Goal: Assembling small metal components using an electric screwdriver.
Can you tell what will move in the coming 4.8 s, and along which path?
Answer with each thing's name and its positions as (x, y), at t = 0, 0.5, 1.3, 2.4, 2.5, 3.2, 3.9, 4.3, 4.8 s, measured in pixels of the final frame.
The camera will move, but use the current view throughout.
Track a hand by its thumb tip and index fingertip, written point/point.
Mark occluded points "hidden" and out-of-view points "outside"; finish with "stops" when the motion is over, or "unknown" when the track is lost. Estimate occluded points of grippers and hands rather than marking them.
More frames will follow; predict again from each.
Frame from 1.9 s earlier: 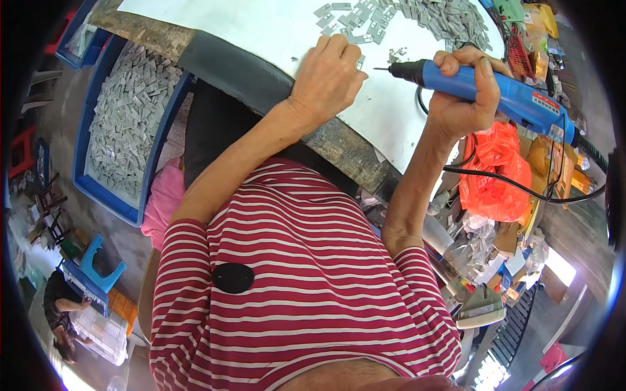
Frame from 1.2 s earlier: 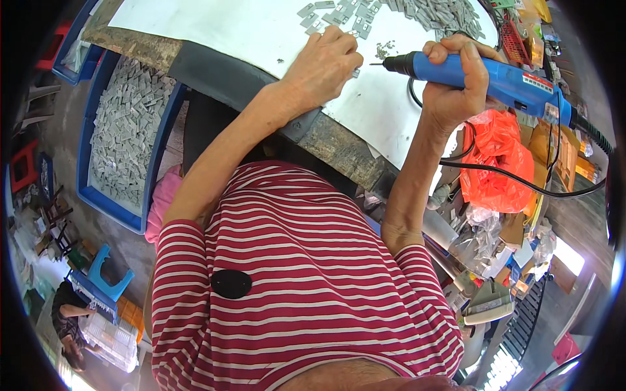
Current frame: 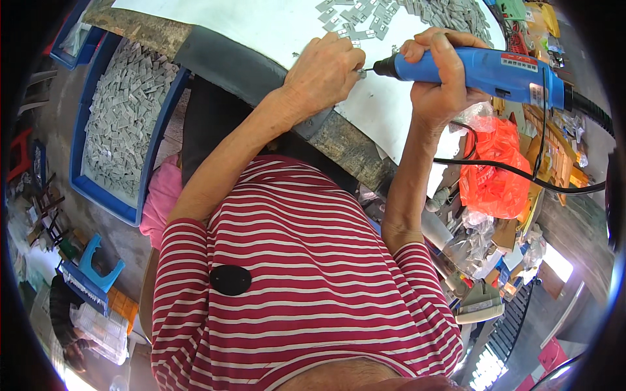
blue electric screwdriver: (479, 70) (477, 69) (470, 66) (499, 92) (499, 92) (505, 94) (498, 86) (508, 103) (501, 97)
small gray metal plate: (360, 73) (360, 74) (359, 73) (357, 82) (357, 82) (338, 74) (100, 106) hidden hidden
left hand: (355, 73)/(354, 65) (356, 73)/(354, 66) (353, 74)/(352, 64) (352, 87)/(354, 73) (352, 87)/(354, 73) (329, 76)/(343, 67) (102, 106)/(99, 91) (241, 44)/(253, 23) (374, 73)/(377, 57)
right hand: (442, 39)/(443, 37) (437, 39)/(440, 35) (419, 38)/(430, 33) (477, 69)/(486, 53) (478, 69)/(488, 53) (485, 60)/(488, 62) (484, 53)/(487, 59) (505, 72)/(505, 76) (506, 74)/(497, 71)

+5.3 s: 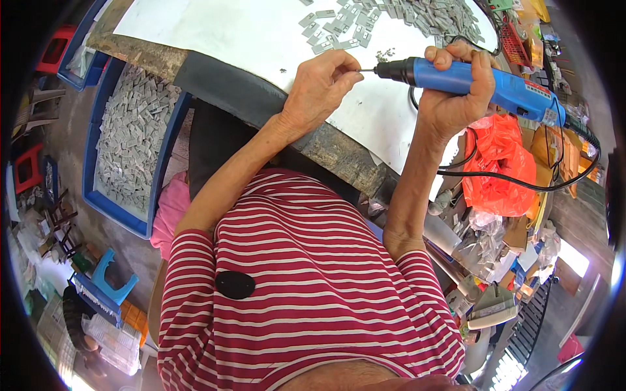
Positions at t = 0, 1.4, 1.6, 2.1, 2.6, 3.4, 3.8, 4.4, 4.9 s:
blue electric screwdriver: (483, 84) (494, 95) (492, 92) (488, 89) (464, 74) (440, 54) (435, 54) (427, 54) (410, 38)
small gray metal plate: hidden hidden hidden (358, 74) (331, 79) stops
left hand: (359, 79)/(356, 70) (350, 49)/(354, 38) (349, 46)/(352, 38) (352, 72)/(355, 65) (325, 80)/(329, 71) stops
right hand: (484, 60)/(472, 60) (486, 68)/(492, 59) (480, 64)/(490, 59) (470, 56)/(480, 56) (440, 47)/(452, 37) (387, 30)/(406, 23) (387, 30)/(395, 24) (376, 34)/(389, 23) (355, 33)/(361, 22)

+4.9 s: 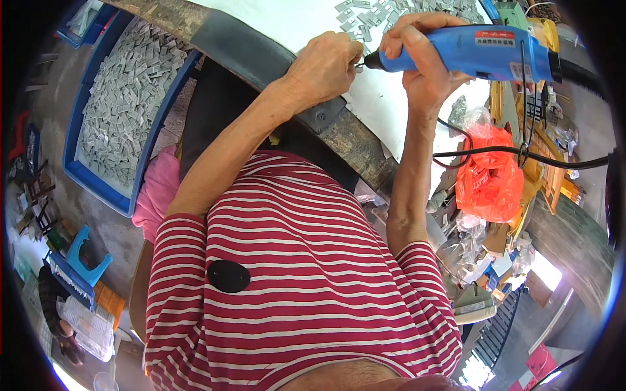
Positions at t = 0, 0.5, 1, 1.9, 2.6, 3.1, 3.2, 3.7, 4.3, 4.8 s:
blue electric screwdriver: (460, 52) (455, 51) (452, 52) (509, 96) (502, 94) (500, 96) (504, 102) (503, 110) stops
small gray metal plate: (357, 68) (358, 68) (358, 70) (353, 70) (315, 54) (109, 74) hidden hidden hidden hidden
left hand: (350, 66)/(352, 59) (351, 68)/(350, 60) (349, 67)/(349, 61) (351, 70)/(349, 61) (318, 58)/(321, 48) (116, 71)/(111, 63) (139, 50)/(135, 38) (390, 76)/(394, 62) (388, 73)/(387, 64) (386, 74)/(387, 64)
right hand: (411, 33)/(418, 24) (401, 30)/(412, 26) (394, 34)/(410, 26) (479, 62)/(492, 57) (483, 63)/(488, 64) (485, 63)/(491, 65) (489, 69)/(495, 72) (495, 84)/(498, 80) (498, 90)/(499, 82) (495, 90)/(504, 83)

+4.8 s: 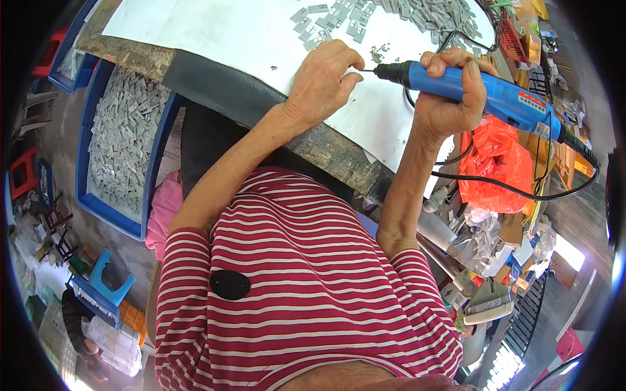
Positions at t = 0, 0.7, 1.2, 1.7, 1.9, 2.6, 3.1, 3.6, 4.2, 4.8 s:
blue electric screwdriver: (483, 92) (480, 88) (464, 68) (439, 40) (431, 34) (424, 31) (414, 25) (394, 12) (412, 41) (456, 50)
left hand: (357, 76)/(356, 65) (324, 59)/(331, 51) (321, 63)/(323, 53) (323, 63)/(324, 57) (324, 63)/(323, 58) (326, 63)/(325, 57) (324, 62)/(321, 56) (323, 65)/(323, 59) stops
right hand: (471, 69)/(481, 60) (462, 64)/(475, 57) (438, 39)/(444, 35) (397, 16)/(409, 8) (384, 11)/(395, 6) (374, 10)/(383, 4) (357, 11)/(369, 2) (331, 15)/(335, 12) (350, 38)/(367, 15) (420, 29)/(428, 10)

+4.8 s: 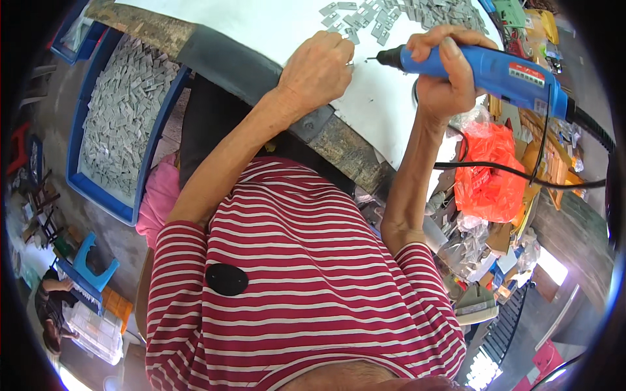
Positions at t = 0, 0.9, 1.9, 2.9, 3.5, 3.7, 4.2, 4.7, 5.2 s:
blue electric screwdriver: (481, 70) (484, 83) (479, 81) (478, 80) (477, 79) (476, 80) (480, 82) (483, 84) (484, 85)
small gray metal plate: (350, 65) (275, 25) hidden hidden hidden hidden hidden hidden hidden
left hand: (347, 65)/(346, 56) (272, 31)/(269, 19) (352, 71)/(346, 59) (350, 72)/(346, 61) (346, 68)/(343, 58) (346, 69)/(344, 58) (347, 70)/(346, 60) (340, 51)/(343, 38) (360, 69)/(359, 55)
right hand: (452, 45)/(462, 30) (456, 50)/(463, 42) (479, 66)/(481, 52) (480, 64)/(480, 50) (477, 62)/(478, 49) (474, 62)/(476, 49) (466, 60)/(469, 46) (473, 62)/(479, 49) (478, 66)/(487, 53)

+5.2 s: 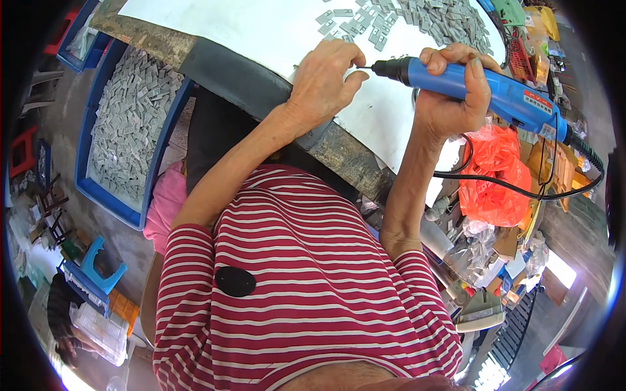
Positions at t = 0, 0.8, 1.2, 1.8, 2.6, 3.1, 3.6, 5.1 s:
left hand: (361, 76)/(359, 62) (358, 74)/(354, 64) (357, 74)/(354, 65) (356, 75)/(354, 67) (347, 64)/(347, 51) (357, 76)/(356, 64) (356, 74)/(353, 68) (337, 49)/(340, 37)
right hand: (476, 69)/(485, 55) (467, 65)/(476, 51) (468, 63)/(477, 51) (465, 63)/(467, 50) (465, 60)/(464, 51) (468, 61)/(464, 52) (463, 63)/(469, 49) (465, 59)/(464, 52)

